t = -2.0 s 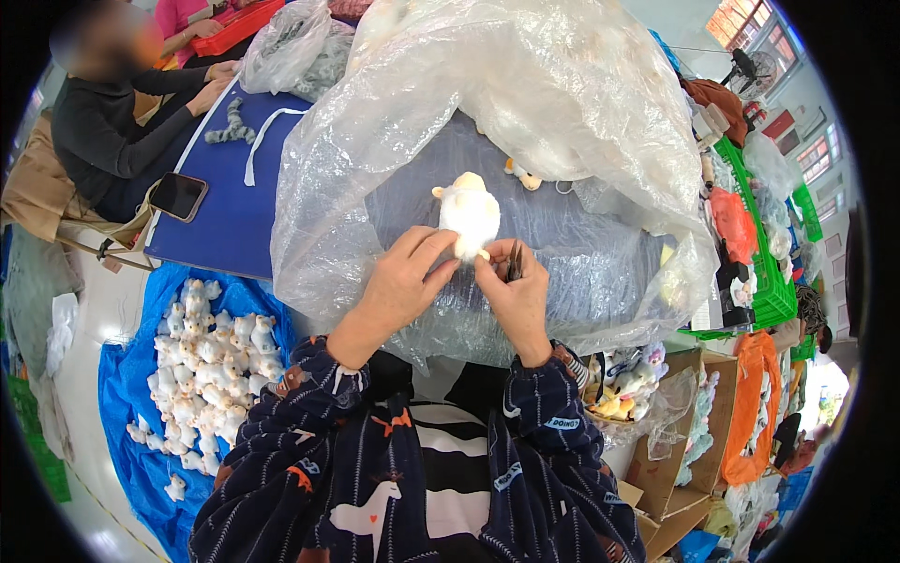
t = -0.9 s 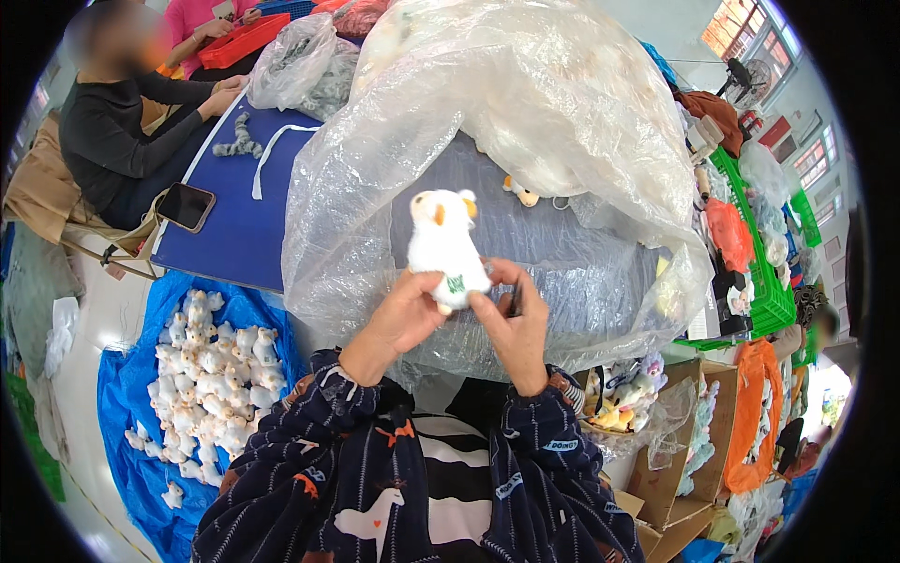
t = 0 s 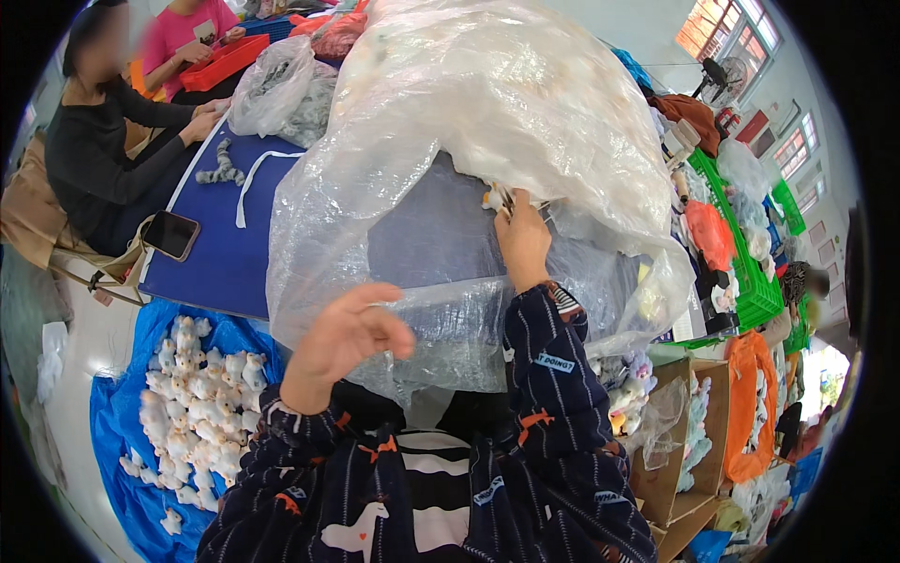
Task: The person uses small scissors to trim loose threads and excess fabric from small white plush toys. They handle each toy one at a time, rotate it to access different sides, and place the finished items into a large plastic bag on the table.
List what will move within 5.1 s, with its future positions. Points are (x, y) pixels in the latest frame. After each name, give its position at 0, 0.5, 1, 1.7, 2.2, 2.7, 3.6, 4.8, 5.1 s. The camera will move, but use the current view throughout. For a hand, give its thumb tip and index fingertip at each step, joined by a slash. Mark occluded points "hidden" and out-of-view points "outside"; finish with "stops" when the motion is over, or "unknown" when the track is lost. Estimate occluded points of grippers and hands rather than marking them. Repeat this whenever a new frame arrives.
small metal thread scissors: (505, 201) (501, 307) (501, 318) (509, 288) (532, 274) (471, 317) (491, 291) (464, 278) (457, 281)
white plush sheep: (499, 198) (445, 269) (442, 296) (456, 305) (469, 289) (436, 262) (450, 256) stops
left hand: (335, 322)/(390, 285) (437, 304)/(432, 267) (424, 299)/(423, 287) (451, 312)/(449, 278) (461, 311)/(450, 266) (440, 263)/(435, 250) (439, 288)/(435, 279) (430, 269)/(425, 271) (431, 278)/(425, 276)
right hand: (500, 215)/(516, 195) (466, 311)/(478, 286) (462, 313)/(467, 296) (491, 278)/(478, 286) (508, 265)/(493, 271) (451, 314)/(461, 289) (470, 280)/(478, 268) (464, 293)/(470, 267) (460, 298)/(468, 270)

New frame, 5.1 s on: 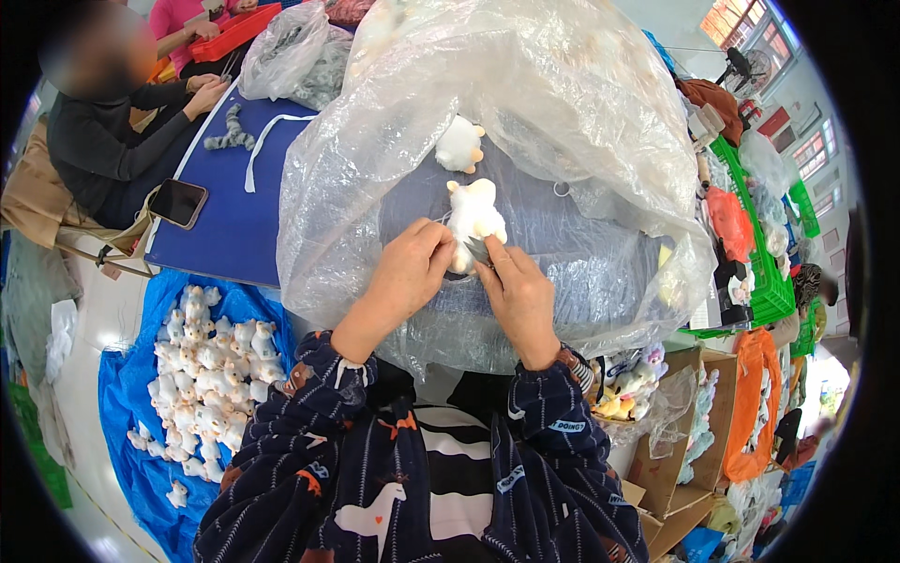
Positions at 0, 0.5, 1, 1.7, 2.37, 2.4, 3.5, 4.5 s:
small metal thread scissors: (478, 251) (469, 250) (504, 234) (527, 264) (488, 222) (490, 242) (527, 291) (483, 291)
white plush sheep: (474, 224) (469, 219) (455, 213) (450, 241) hidden hidden hidden hidden
white plush sheep: (460, 144) (460, 144) (460, 144) (460, 144) (444, 197) (447, 209) (457, 237) hidden
left hand: (451, 246)/(445, 243) (447, 247)/(442, 252) (459, 247)/(434, 206) (427, 268)/(423, 210) (431, 237)/(430, 222) (434, 236)/(433, 225) (439, 242)/(435, 236) unknown
right hand: (480, 268)/(490, 240) (475, 266)/(486, 237) (489, 236)/(490, 225) (495, 261)/(494, 260) (474, 214)/(479, 196) (475, 236)/(479, 215) (517, 304)/(511, 277) (487, 305)/(490, 282)

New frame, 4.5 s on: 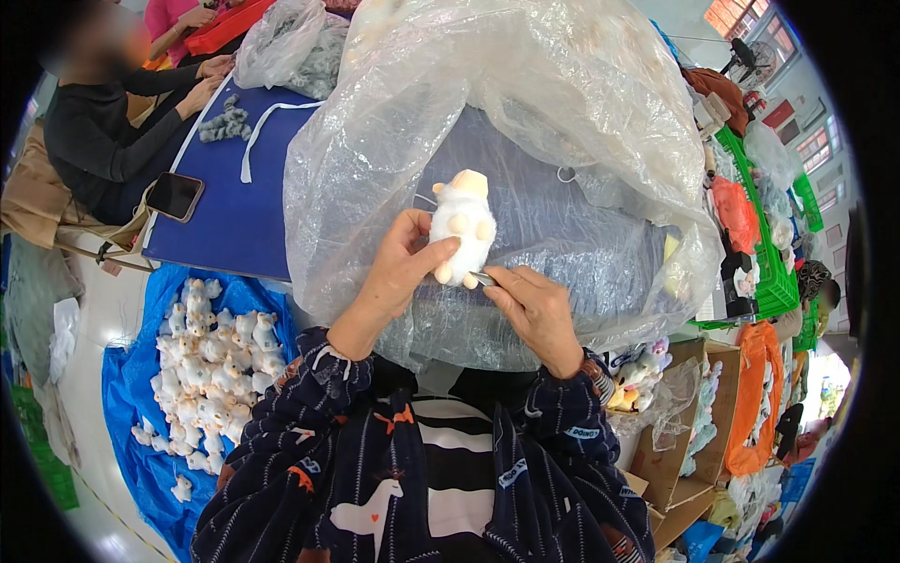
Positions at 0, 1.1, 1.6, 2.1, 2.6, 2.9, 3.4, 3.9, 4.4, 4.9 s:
small metal thread scissors: (485, 280) (484, 283) (510, 280) (495, 283) (502, 267) (507, 266) (519, 279) (500, 270) (516, 285) (524, 309)
white plush sheep: hidden (462, 230) (466, 225) (464, 222) (475, 226) stops
right hand: (489, 294)/(493, 270) (492, 297)/(494, 276) (484, 278)/(495, 258) (482, 285)/(491, 268) (489, 274)/(497, 252) (492, 267)/(496, 262) (511, 286)/(524, 260) (495, 281)/(507, 258) (485, 276)/(501, 256) (500, 316)/(503, 293)

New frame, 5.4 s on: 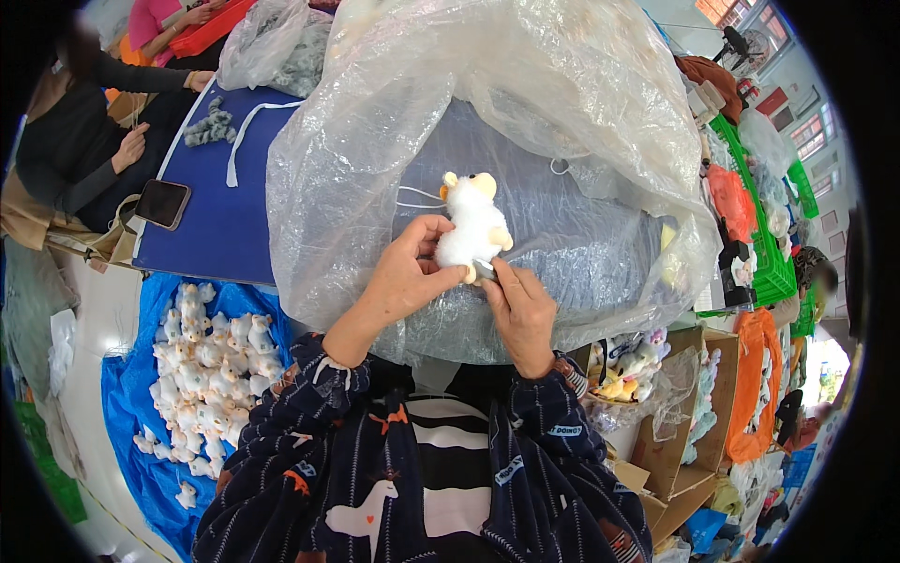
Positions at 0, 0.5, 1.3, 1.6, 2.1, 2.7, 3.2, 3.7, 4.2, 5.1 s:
small metal thread scissors: (485, 270) (486, 264) (504, 262) (475, 312) (488, 265) (459, 286) (500, 346) (499, 281) (483, 299) (491, 322)
white plush sheep: (472, 227) (471, 223) (440, 213) (432, 211) (435, 213) (446, 206) (448, 210) (454, 212) (453, 221) (370, 297)
left hand: (463, 272)/(452, 230) (463, 271)/(450, 231) (441, 243)/(429, 211) (432, 230)/(425, 206) (439, 228)/(425, 204) (448, 231)/(434, 224) (449, 242)/(443, 222) (446, 252)/(438, 219) (449, 255)/(436, 206) (335, 318)/(339, 256)
right hand: (486, 285)/(498, 261) (470, 284)/(476, 275) (473, 260)/(477, 248) (447, 321)/(450, 308) (461, 266)/(461, 270) (456, 293)/(469, 253) (473, 339)/(470, 330) (474, 271)/(484, 258) (462, 300)/(474, 279) (468, 324)/(469, 306)

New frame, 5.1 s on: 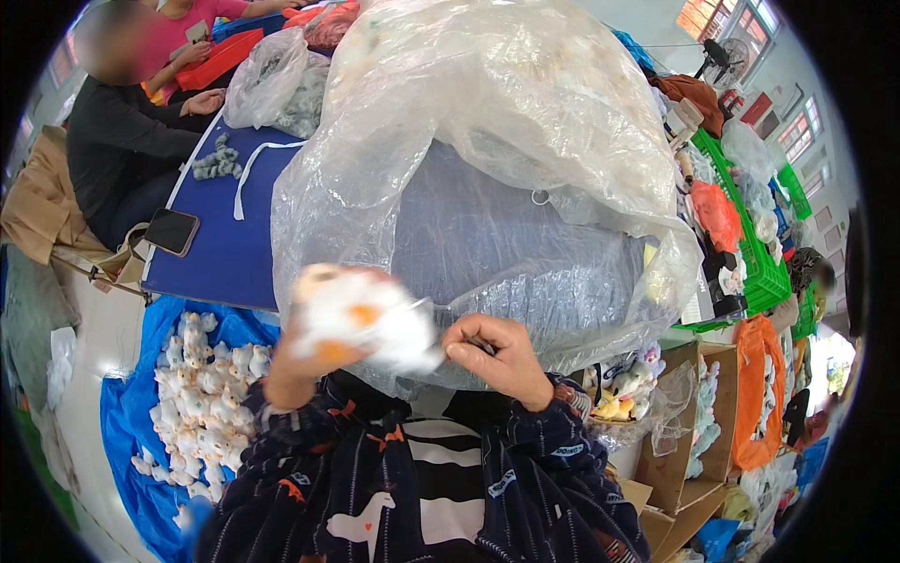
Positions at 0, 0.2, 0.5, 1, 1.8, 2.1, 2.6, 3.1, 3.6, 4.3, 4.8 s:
small metal thread scissors: (475, 342) (528, 259) (584, 132) hidden hidden hidden hidden hidden (580, 195) (641, 142) (617, 169)
white plush sheep: (364, 321) (107, 354) hidden hidden hidden hidden hidden hidden hidden hidden hidden
large clear plastic bag: (484, 183) (484, 183) (474, 189) (475, 186) (470, 139) (480, 132) (478, 147) (481, 146) (489, 161) (506, 162) (493, 168)
heap of white plush sheep: hidden hidden (551, 153) (551, 153) (500, 124) (506, 114) (494, 133) (478, 194) (456, 214) (484, 180) (496, 177)
left hand: (333, 339)/(337, 284) (139, 389)/(129, 296) (432, 389)/(472, 289) (329, 90)/(329, 93) (432, 71)/(426, 57) (431, 52)/(423, 41) (423, 71)/(417, 57) (437, 120)/(436, 95) (417, 267)/(429, 226) (304, 87)/(313, 63) (343, 133)/(356, 104)
right hand: (454, 344)/(455, 328) (506, 260)/(507, 243) (579, 140)/(594, 122) (600, 167)/(608, 143) (589, 90)/(595, 84) (593, 42)/(599, 52) (574, 63)/(581, 66) (573, 113)/(577, 107) (577, 202)/(582, 182) (631, 141)/(644, 120) (584, 154)/(582, 152)

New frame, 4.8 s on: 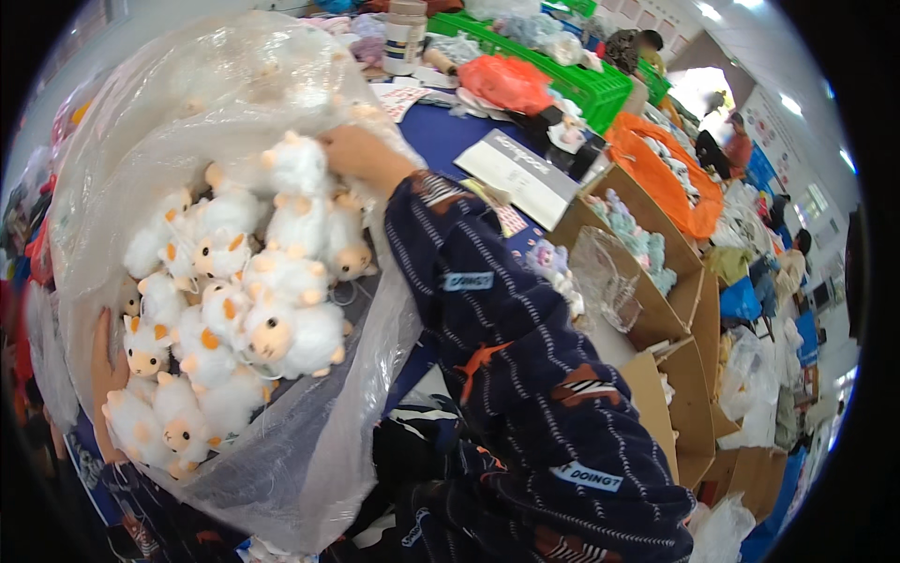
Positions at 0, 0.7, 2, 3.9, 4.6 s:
small metal thread scissors: (337, 162) (330, 259) hidden (227, 395) (240, 356)
large clear plastic bag: (232, 274) (212, 298) stops
heap of white plush sheep: (236, 289) (205, 341) (214, 320) stops
white plush sheep: (298, 338) (295, 357) (278, 492) (288, 519) (275, 515)
left hand: (118, 357)/(104, 320) (139, 448)/(139, 419) (310, 474)/(279, 437) (322, 491)/(296, 450) (294, 486)/(273, 446)
right hand: (309, 161)/(310, 158) (325, 251)/(320, 231) (318, 459)/(308, 429) (231, 416)/(237, 393) (230, 381)/(234, 368)

